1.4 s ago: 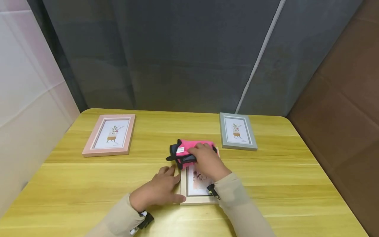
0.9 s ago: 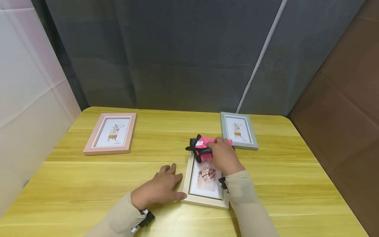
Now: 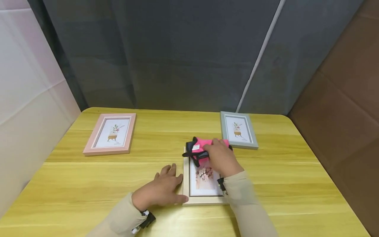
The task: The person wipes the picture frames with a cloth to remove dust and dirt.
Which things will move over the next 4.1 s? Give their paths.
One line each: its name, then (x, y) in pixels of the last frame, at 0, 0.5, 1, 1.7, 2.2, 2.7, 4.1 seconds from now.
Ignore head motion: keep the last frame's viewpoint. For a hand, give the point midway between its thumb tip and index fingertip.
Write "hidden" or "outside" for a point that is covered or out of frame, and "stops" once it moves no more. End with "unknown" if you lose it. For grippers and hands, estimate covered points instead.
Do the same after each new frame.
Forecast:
pink cloth with black trim: (203, 150) (196, 151) (213, 147) (212, 147) (189, 151) (191, 148) (186, 164)
right hand: (197, 153) (189, 155) (205, 149) (205, 150) (184, 155) (184, 152) (184, 169)

